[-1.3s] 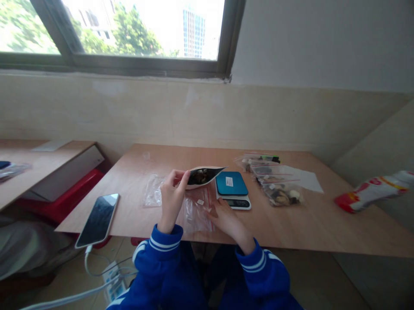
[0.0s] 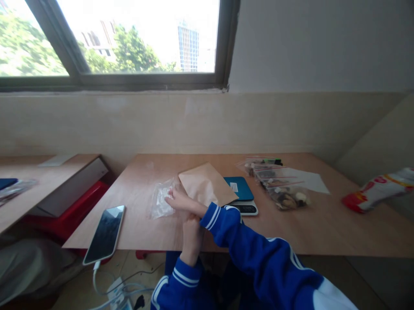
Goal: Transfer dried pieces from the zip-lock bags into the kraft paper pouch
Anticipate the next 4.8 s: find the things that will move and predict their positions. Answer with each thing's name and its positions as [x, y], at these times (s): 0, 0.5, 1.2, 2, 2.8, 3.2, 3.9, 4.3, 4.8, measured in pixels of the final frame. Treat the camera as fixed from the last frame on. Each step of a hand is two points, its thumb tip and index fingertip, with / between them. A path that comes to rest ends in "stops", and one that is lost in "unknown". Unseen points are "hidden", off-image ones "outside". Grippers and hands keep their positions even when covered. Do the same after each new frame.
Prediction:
empty clear zip-lock bag: hidden [175, 202] [173, 200] [164, 197] stops
zip-lock bag of dried pieces: [290, 199] [290, 199] [290, 199] [293, 196] [270, 236] [266, 242] [257, 233] [251, 223] [240, 222]

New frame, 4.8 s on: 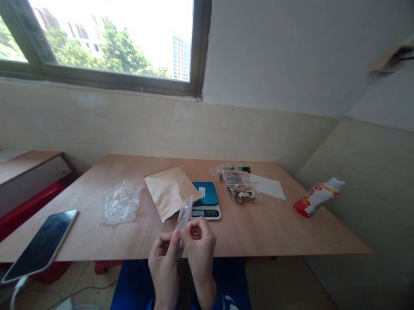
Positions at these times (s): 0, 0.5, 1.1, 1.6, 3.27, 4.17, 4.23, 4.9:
kraft paper pouch with red label: [171, 192] [171, 192] [171, 192] [171, 192] [171, 192] [171, 192] [171, 192] [160, 174]
zip-lock bag of dried pieces: [184, 224] [182, 233] [204, 224] [199, 228] [175, 231] [147, 207] [147, 208] [137, 205]
tan dried slice: hidden hidden hidden hidden [198, 213] [204, 204] [201, 199] [175, 180]
left hand: [180, 234]/[177, 242] [189, 237]/[189, 239] [194, 233]/[191, 250] [183, 222]/[190, 219] [169, 219]/[169, 218] [144, 198]/[147, 196] [144, 198]/[147, 196] [142, 194]/[145, 191]
right hand: [186, 227]/[188, 232] [189, 229]/[187, 234] [218, 212]/[217, 217] [214, 209]/[218, 205] [196, 215]/[202, 208] [203, 205]/[209, 200] [198, 200]/[203, 195] [169, 185]/[166, 168]

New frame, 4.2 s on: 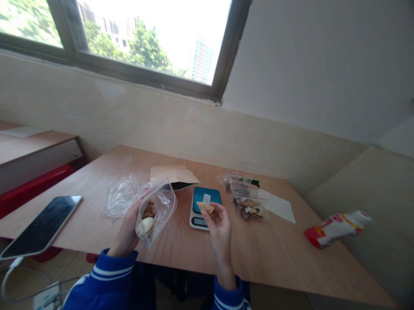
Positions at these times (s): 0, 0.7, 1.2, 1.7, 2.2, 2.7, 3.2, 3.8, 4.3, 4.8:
kraft paper pouch with red label: [175, 177] [166, 174] [174, 174] [171, 186] [170, 180] [174, 177] stops
zip-lock bag of dried pieces: [155, 214] [154, 210] [150, 204] [137, 221] [137, 221] [137, 220] [138, 220] [137, 222] stops
tan dried slice: [206, 208] [183, 184] [183, 217] [183, 217] [183, 217] [183, 217] [183, 217] [183, 217] [183, 217] [178, 210]
brown and black dried pieces: hidden hidden hidden [156, 258] [156, 258] [156, 258] [158, 252] [180, 152] hidden hidden
left hand: [150, 198]/[153, 196] [149, 193]/[153, 190] [148, 189]/[155, 187] [131, 213]/[138, 208] [134, 210]/[139, 208] [137, 209]/[143, 205] [139, 212]/[143, 205] [139, 216]/[142, 207] [139, 213]/[143, 206] [135, 214]/[142, 207]
right hand: [204, 210]/[210, 205] [177, 188]/[176, 170] [184, 181]/[179, 173] [191, 163]/[186, 163] [186, 161]/[183, 159] [177, 184]/[175, 179] [152, 267]/[156, 251] [171, 152]/[175, 148] [187, 201]/[183, 199] [181, 211]/[183, 212]

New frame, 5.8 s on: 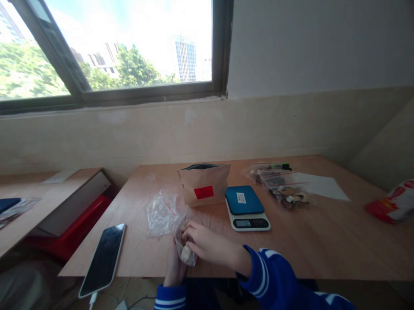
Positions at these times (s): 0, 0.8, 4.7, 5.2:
handful of white and tan dried pieces: [186, 250] [190, 253] [207, 158] [203, 166]
right hand: [187, 244]/[180, 247] [192, 266]/[185, 245] [203, 165]/[201, 152] [204, 167]/[197, 157]

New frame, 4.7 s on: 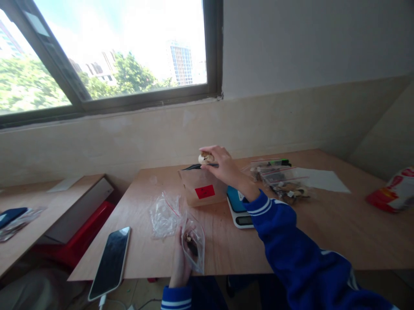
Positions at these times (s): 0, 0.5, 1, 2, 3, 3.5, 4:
zip-lock bag of dried pieces: [193, 242] [193, 243] [193, 243] [192, 245] [192, 246] [196, 244] [199, 236]
handful of white and tan dried pieces: [206, 158] [203, 166] [205, 166] [204, 164] [202, 169] hidden hidden
right hand: [203, 165]/[200, 152] [204, 167]/[196, 158] [203, 169]/[198, 165] [200, 165]/[195, 162] [206, 167]/[197, 163] [201, 193]/[192, 199] [194, 250]/[182, 233]

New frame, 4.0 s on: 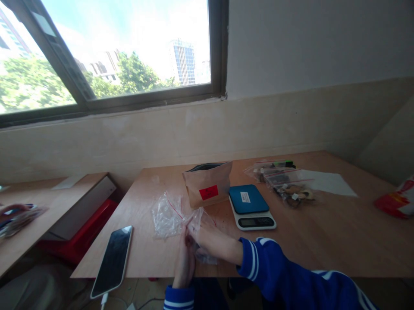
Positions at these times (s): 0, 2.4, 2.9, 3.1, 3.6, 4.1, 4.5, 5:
zip-lock bag of dried pieces: [201, 237] [189, 249] [195, 245] [198, 243] [208, 230] [175, 216] [172, 212] [172, 212]
zip-lock bag of dried pieces: [296, 195] [296, 195] [296, 195] [296, 195] [296, 195] [296, 195] [298, 194] [338, 201]
right hand: [196, 251]/[184, 233] [211, 159]/[208, 159] [204, 199]/[198, 195] [204, 274]/[199, 220] [218, 231]/[215, 207] [266, 200]/[262, 193] [295, 202]/[296, 190] [346, 204]/[342, 197]

